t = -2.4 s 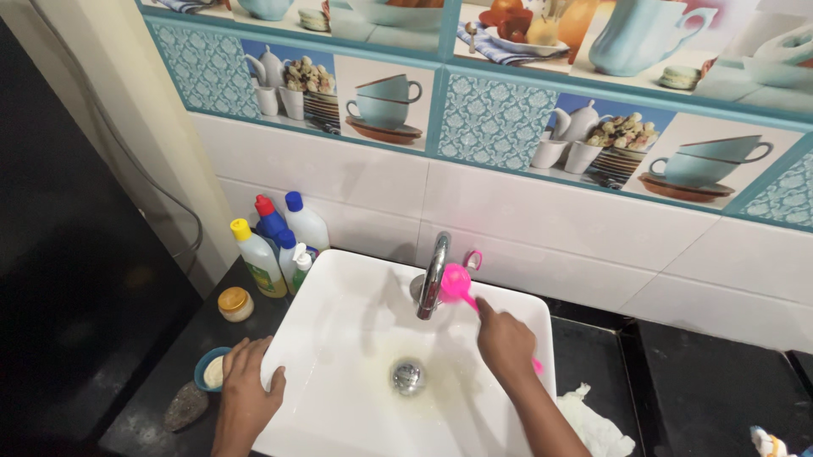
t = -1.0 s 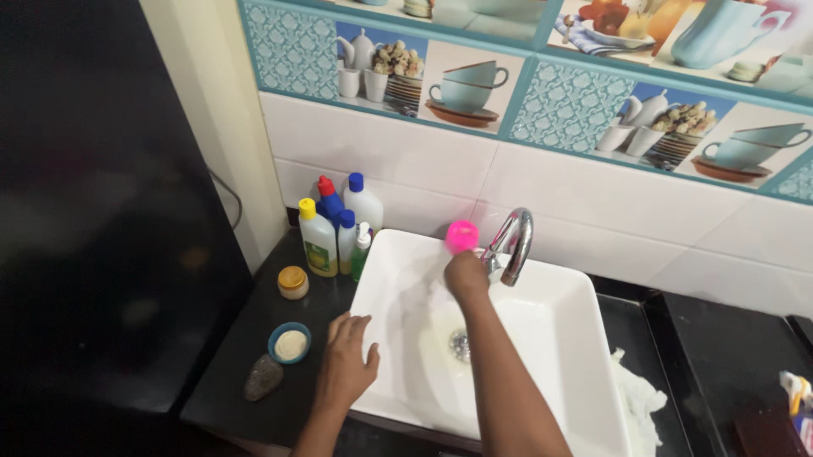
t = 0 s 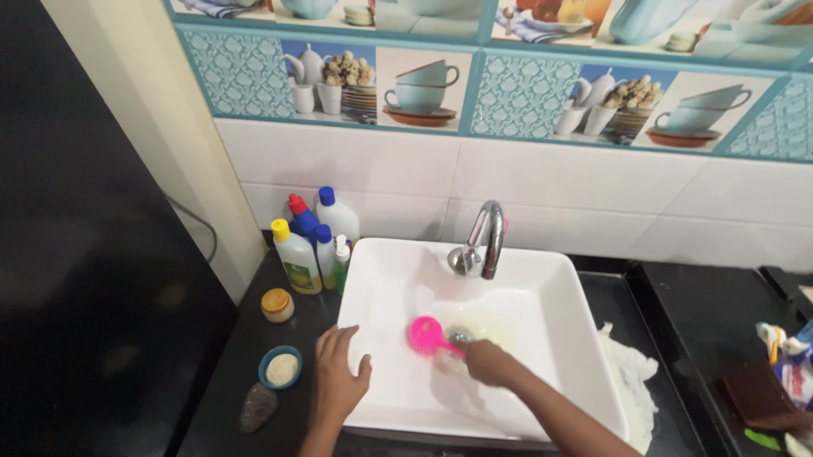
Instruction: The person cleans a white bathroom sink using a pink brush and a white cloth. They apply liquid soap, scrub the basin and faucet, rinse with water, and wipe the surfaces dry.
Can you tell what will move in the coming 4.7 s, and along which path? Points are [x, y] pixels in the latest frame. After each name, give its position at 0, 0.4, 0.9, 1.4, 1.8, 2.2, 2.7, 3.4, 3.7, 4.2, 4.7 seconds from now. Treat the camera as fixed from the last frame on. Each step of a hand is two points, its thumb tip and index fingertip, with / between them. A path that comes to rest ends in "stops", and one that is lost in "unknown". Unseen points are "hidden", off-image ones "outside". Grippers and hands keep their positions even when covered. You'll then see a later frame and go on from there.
pink scrub brush: [442, 341] [394, 297] [383, 376] [391, 349] [389, 300] [391, 387] [438, 389] [407, 399] [573, 409] [419, 391] [419, 363]
left hand: [366, 357]/[356, 327] [363, 352]/[347, 327] [336, 342]/[325, 325] [341, 343]/[331, 327] [352, 344]/[336, 327] [308, 346]/[302, 329] [312, 340]/[307, 325] [342, 358]/[336, 340] [333, 360]/[326, 340] [312, 358]/[309, 341] [338, 354]/[329, 338]
right hand: [464, 355]/[449, 337] [402, 307]/[390, 299] [399, 386]/[383, 373] [402, 357]/[392, 351] [399, 329]/[390, 323] [408, 400]/[393, 388] [473, 383]/[451, 376] [452, 387]/[430, 383] [607, 394]/[579, 390] [458, 387]/[434, 384] [454, 377]/[428, 355]

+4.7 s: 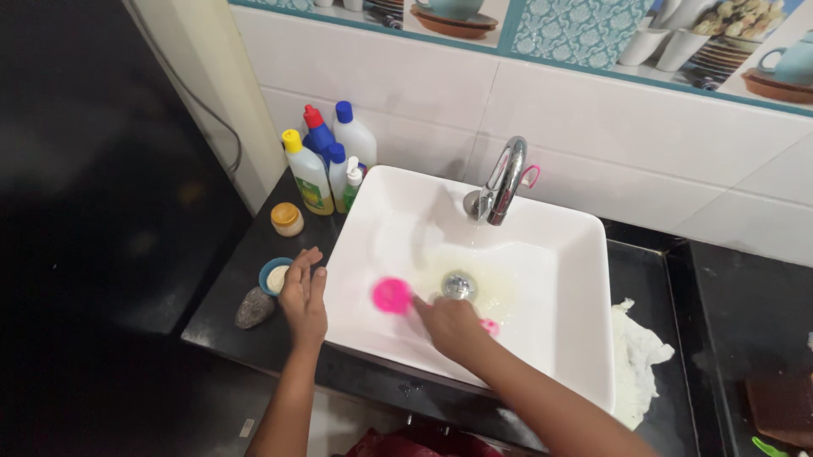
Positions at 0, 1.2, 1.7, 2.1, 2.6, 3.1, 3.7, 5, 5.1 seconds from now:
pink scrub brush: [409, 302] [437, 274] [413, 228] [437, 227] [427, 236] [373, 316] [554, 303] [477, 323] [446, 317]
left hand: [322, 274]/[317, 257] [334, 276]/[327, 264] [329, 274]/[322, 261] [331, 273]/[326, 262] [340, 282]/[337, 268] [316, 269]/[324, 260] [448, 315]/[454, 300] [417, 316]/[416, 298] [414, 319]/[417, 299]
right hand: [441, 322]/[420, 296] [454, 292]/[449, 270] [427, 247]/[421, 223] [451, 253]/[443, 231] [440, 260]/[433, 237] [381, 331]/[373, 314] [566, 329]/[563, 294] [494, 337]/[486, 331] [463, 344]/[464, 343]

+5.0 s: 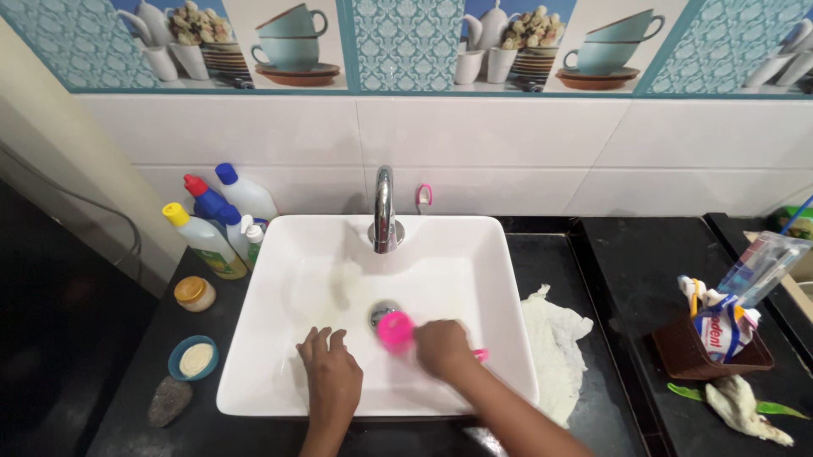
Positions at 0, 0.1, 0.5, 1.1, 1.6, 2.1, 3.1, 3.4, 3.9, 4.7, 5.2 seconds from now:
pink scrub brush: [412, 336] [381, 341] [467, 290] [476, 351] [459, 319] [451, 274] [436, 269] [406, 372] [336, 318] [415, 358] [544, 359]
left hand: [344, 352]/[340, 334] [342, 356]/[341, 334] [342, 354]/[340, 336] [340, 356]/[336, 328] [341, 355]/[338, 333] [339, 357]/[336, 338] [347, 357]/[339, 336] [348, 355]/[340, 335] [324, 351]/[316, 328] [330, 347]/[326, 329] [481, 296]/[499, 286]
right hand: [430, 345]/[422, 342] [403, 362]/[405, 360] [483, 308]/[473, 288] [504, 347]/[471, 347] [475, 332]/[463, 314] [465, 293]/[458, 267] [448, 288]/[448, 286] [444, 380]/[412, 370] [347, 335]/[337, 318] [443, 370]/[440, 366] [495, 328]/[491, 329]

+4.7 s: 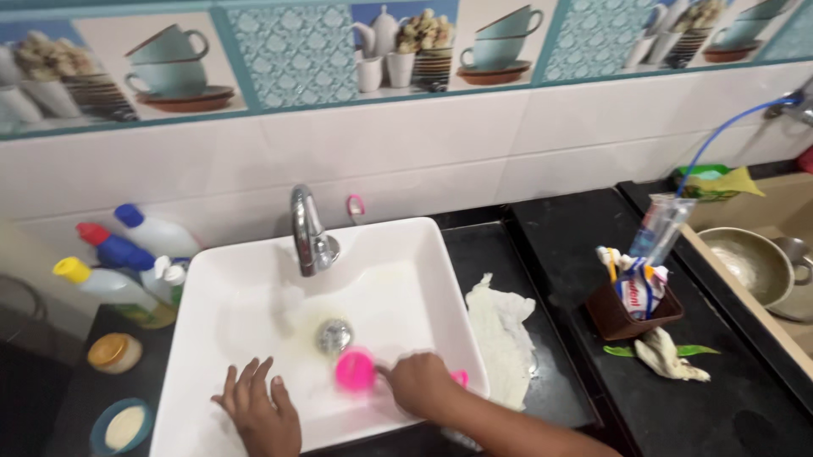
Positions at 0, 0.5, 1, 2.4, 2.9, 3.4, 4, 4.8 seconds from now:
pink scrub brush: [373, 372] [510, 347] [494, 344] hidden [496, 305] stops
white cloth: [503, 340] [503, 340] [503, 340] [515, 309] [453, 296] [327, 338] [359, 323] [412, 252]
left hand: [276, 379]/[271, 362] [421, 301]/[437, 289] [458, 306]/[480, 290] [492, 294]/[490, 279] [414, 335]/[427, 322] [250, 397]/[248, 374] [286, 352]/[283, 335] [309, 354]/[307, 341]
right hand: [401, 380]/[398, 375] [442, 329]/[440, 330] [475, 357]/[461, 339] [549, 294]/[517, 277] [460, 279]/[452, 274] [341, 343]/[331, 334] [375, 296]/[383, 287] [420, 272]/[413, 250]

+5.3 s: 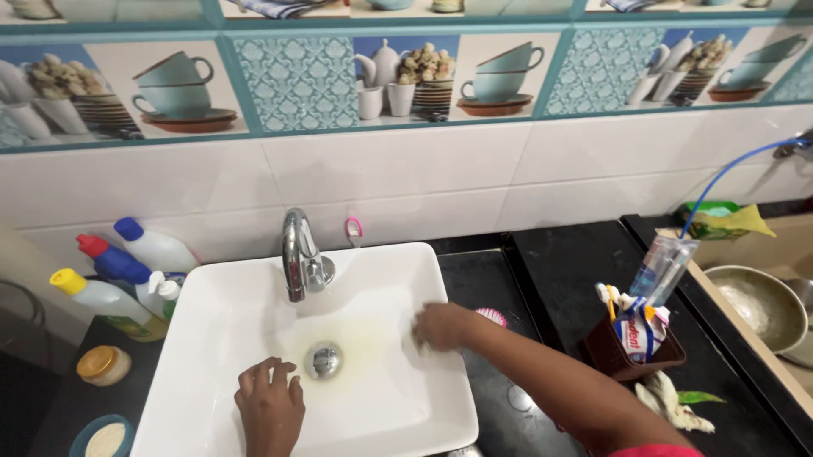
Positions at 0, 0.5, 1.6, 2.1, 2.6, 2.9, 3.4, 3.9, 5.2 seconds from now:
white cloth: [418, 335] [467, 334] [449, 355] [113, 444] [186, 370] [177, 319] outside outside [247, 242]
left hand: [298, 383]/[293, 368] [406, 358]/[402, 346] [359, 362]/[360, 359] [140, 439]/[151, 402] [198, 361]/[212, 361] [180, 317]/[212, 324] outside outside/[433, 445] [186, 386]/[158, 367]
right hand: [432, 340]/[424, 346] [470, 335]/[454, 333] [458, 363]/[439, 352] [154, 451]/[155, 418] [270, 446]/[280, 408] [284, 439]/[291, 401] [267, 437]/[272, 408] [446, 414]/[432, 396] [266, 241]/[252, 233]

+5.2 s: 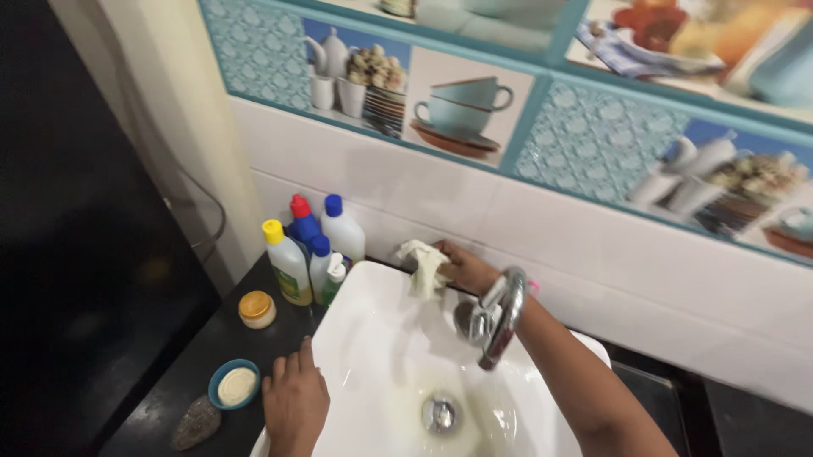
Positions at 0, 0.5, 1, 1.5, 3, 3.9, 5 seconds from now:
white cloth: [424, 267] [385, 262] [501, 326] [613, 387] [644, 439] stops
left hand: [317, 375]/[304, 343] [320, 380]/[309, 341] [316, 376]/[306, 342] [314, 378]/[303, 345] [445, 389]/[437, 365] [459, 364]/[447, 368] [447, 390]/[445, 401]
right hand: [434, 270]/[424, 256] [398, 284]/[387, 269] [485, 310]/[481, 310] [596, 352]/[597, 352] outside outside outside

